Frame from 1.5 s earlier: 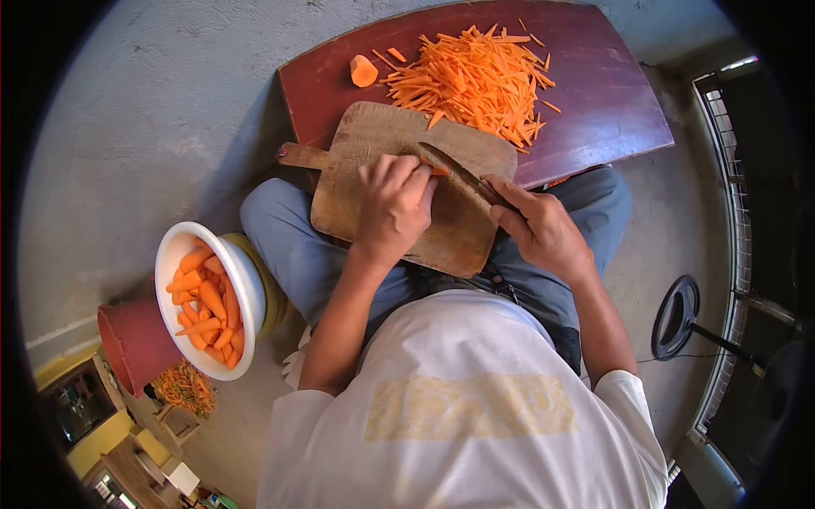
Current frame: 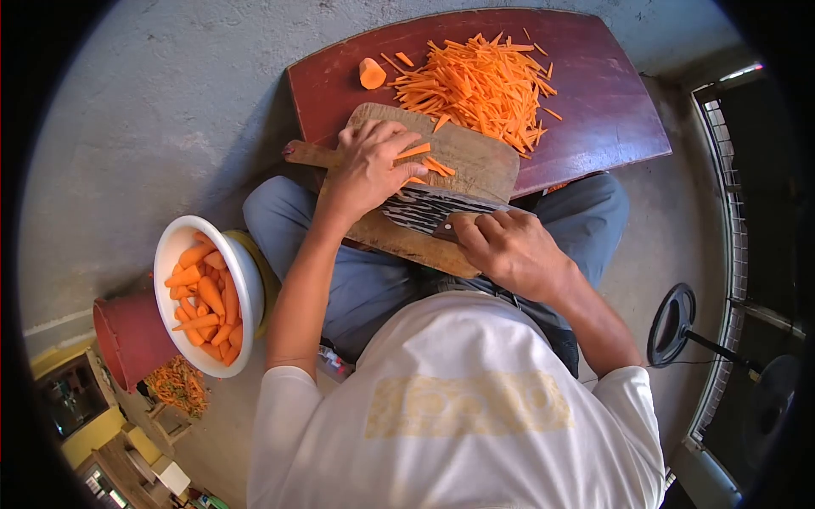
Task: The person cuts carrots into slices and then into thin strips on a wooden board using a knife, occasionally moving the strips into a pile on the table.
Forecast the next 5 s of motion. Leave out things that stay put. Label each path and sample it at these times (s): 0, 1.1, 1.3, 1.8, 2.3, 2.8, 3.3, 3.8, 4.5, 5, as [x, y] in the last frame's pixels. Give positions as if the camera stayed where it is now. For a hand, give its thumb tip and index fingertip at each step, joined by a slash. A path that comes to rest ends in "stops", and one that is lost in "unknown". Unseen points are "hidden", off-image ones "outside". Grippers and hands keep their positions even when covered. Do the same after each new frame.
black patterned cleaver: [439, 216] [443, 133] [470, 98] [455, 128] [459, 112] [410, 120] [471, 148] [504, 148] [475, 189] [431, 211]
thick carrot chunk: [372, 74] [372, 74] [372, 74] [372, 74] [368, 80] [361, 169] [402, 183] [411, 186] [407, 179] [399, 177]
small bunch of carrot strips: [424, 162] [429, 113] hidden hidden hidden hidden hidden hidden hidden hidden
left hand: [424, 176]/[416, 137] [361, 145]/[357, 130] [372, 133]/[371, 120] [357, 91]/[355, 82] [369, 74]/[351, 57] [361, 178]/[337, 145] [402, 194]/[396, 146] [462, 94]/[451, 61] [396, 183]/[389, 155] [394, 204]/[401, 182]
right hand: [473, 245]/[462, 222] [474, 155]/[468, 132] [490, 113]/[487, 101] [476, 141]/[462, 130] [475, 119]/[471, 120] [430, 130]/[425, 119] [501, 186]/[489, 154] [534, 188]/[527, 161] [501, 231]/[497, 194] [470, 272]/[462, 217]

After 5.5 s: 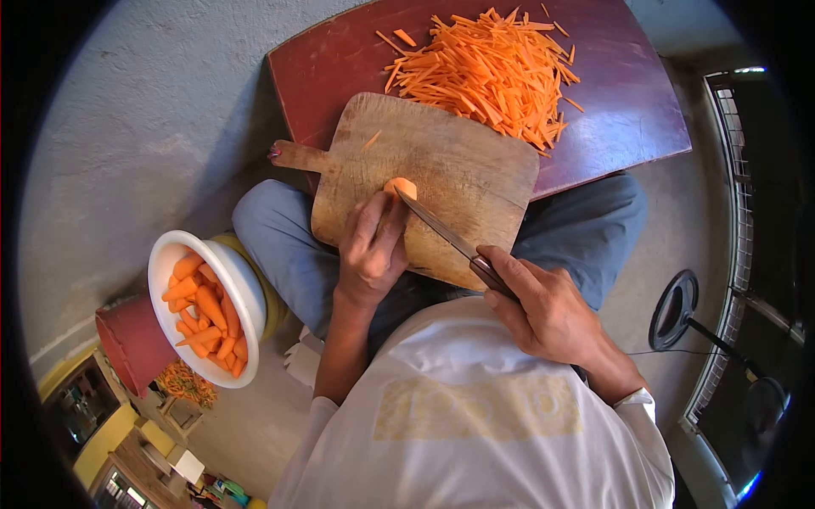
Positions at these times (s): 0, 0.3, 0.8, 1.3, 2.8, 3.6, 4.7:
black patterned cleaver: [450, 237] [439, 225] [434, 220] [417, 211] [415, 216] [422, 226] [403, 216]
thick carrot chunk: [400, 192] [397, 188] [394, 191] [395, 193] [388, 194] [388, 205] [384, 202]
right hand: [493, 300]/[485, 248] [483, 281]/[471, 235] [480, 279]/[468, 231] [456, 265]/[444, 222] [460, 272]/[447, 222] [472, 276]/[457, 230] [447, 259]/[429, 214]

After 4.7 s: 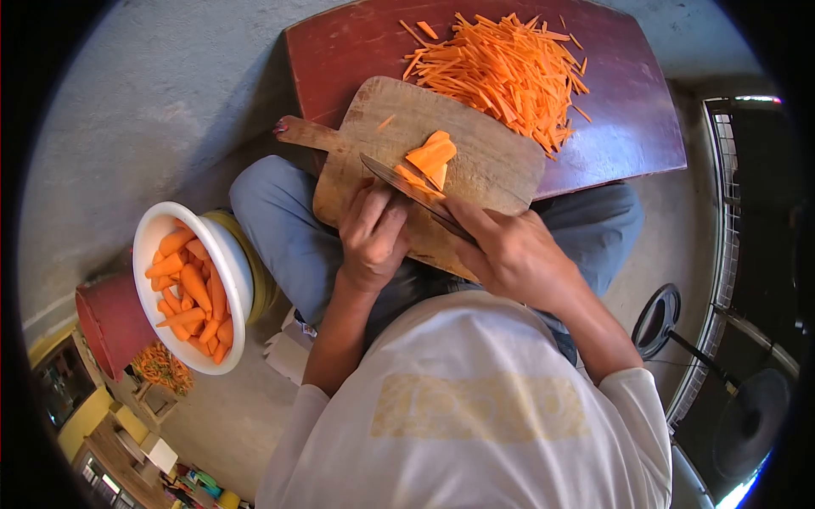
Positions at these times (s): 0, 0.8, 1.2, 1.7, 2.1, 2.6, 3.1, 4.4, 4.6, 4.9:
black patterned cleaver: [420, 199] [412, 193] [419, 193] [412, 195] [418, 197] [416, 200] [416, 191] [497, 165] [518, 190] [492, 235]
stack of carrot slices: hidden hidden hidden hidden hidden hidden hidden [409, 175] [417, 170] [375, 157]
left hand: [397, 205]/[408, 190] [395, 204]/[404, 190] [388, 203]/[401, 186] [392, 202]/[402, 187] [388, 201]/[399, 185] [387, 203]/[397, 188] [388, 199]/[397, 190] [415, 186]/[412, 150] [421, 184]/[425, 145] [382, 170]/[367, 130]
right hand: [460, 245]/[446, 199] [450, 239]/[440, 200] [465, 238]/[445, 193] [447, 237]/[437, 201] [463, 243]/[445, 197] [453, 240]/[439, 200] [458, 233]/[442, 194] [527, 192]/[508, 171] [544, 228]/[532, 205] [528, 269]/[515, 238]

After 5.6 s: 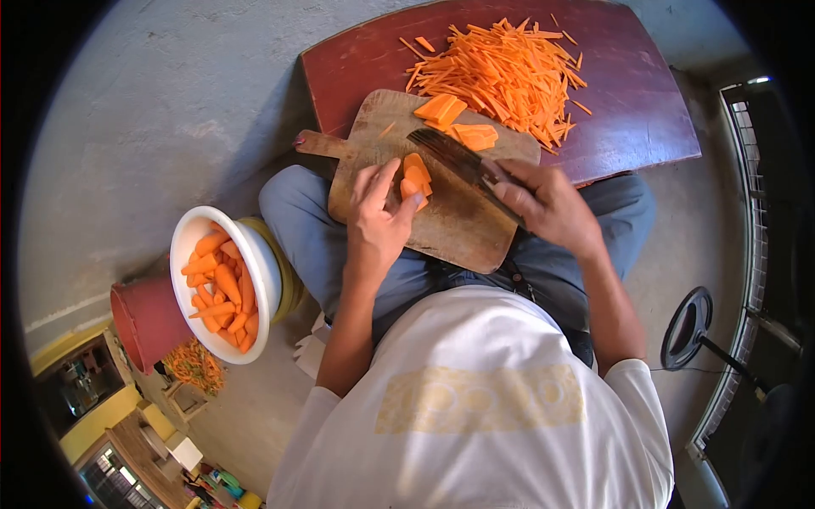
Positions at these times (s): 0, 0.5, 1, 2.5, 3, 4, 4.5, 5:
black patterned cleaver: [466, 165] [455, 182] [435, 187] [415, 192] [409, 181] [410, 193] [412, 197] [415, 201]
stack of carrot slices: [415, 179] [409, 184] [406, 174] [400, 175] [400, 171] [403, 177] hidden hidden
left hand: [417, 198]/[402, 162] [416, 196]/[403, 167] [413, 194]/[411, 171] [399, 195]/[405, 181] [397, 196]/[406, 177] [393, 208]/[400, 192] [393, 213]/[401, 185] [397, 204]/[402, 187]
right hand: [495, 188]/[488, 166] [480, 208]/[472, 183] [463, 228]/[458, 191] [444, 233]/[442, 200] [441, 221]/[434, 189] [441, 231]/[435, 197] [449, 242]/[440, 208] [451, 246]/[443, 209]

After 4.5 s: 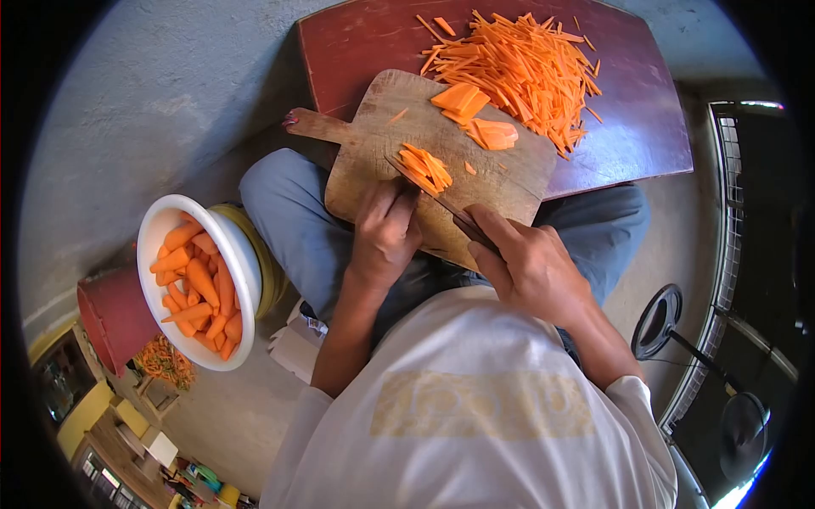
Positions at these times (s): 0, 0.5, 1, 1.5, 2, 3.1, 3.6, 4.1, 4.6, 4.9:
black patterned cleaver: [438, 200] [442, 205] [440, 211] [437, 209] [440, 214] [496, 189] [540, 206] [506, 185] [492, 190] [476, 193]
bunch of thin carrot strips: [425, 169] [425, 169] [425, 169] [425, 169] [425, 169] [425, 169] [425, 169] [434, 164] [436, 163] [435, 155]
left hand: [403, 211]/[418, 181] [408, 201]/[418, 185] [410, 207]/[417, 191] [403, 210]/[409, 196] [403, 205]/[411, 196] [459, 147]/[467, 133] [439, 169]/[430, 139] [477, 191]/[429, 131] [480, 185]/[429, 128] [476, 177]/[431, 126]
right hand: [477, 253]/[469, 215] [480, 258]/[472, 216] [471, 253]/[464, 216] [469, 253]/[462, 220] [469, 258]/[462, 227] [553, 194]/[508, 193] [577, 218]/[549, 211] [536, 190]/[510, 195] [528, 189]/[508, 176] [494, 191]/[474, 173]

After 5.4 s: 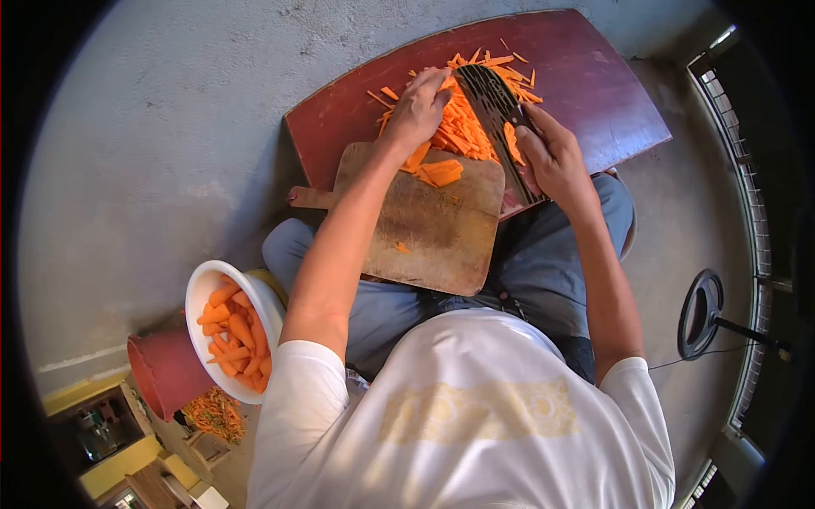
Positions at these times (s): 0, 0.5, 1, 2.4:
black patterned cleaver: [500, 121] [496, 203] [493, 206] [434, 222]
stack of flat carrot slices: [415, 157] [415, 157] [415, 157] [381, 199]
left hand: [451, 88]/[448, 69] [372, 179]/[367, 160] [417, 220]/[408, 198] [387, 210]/[375, 193]
right hand: [519, 127]/[516, 112] [524, 217]/[514, 198] [520, 220]/[511, 200] [458, 238]/[451, 213]

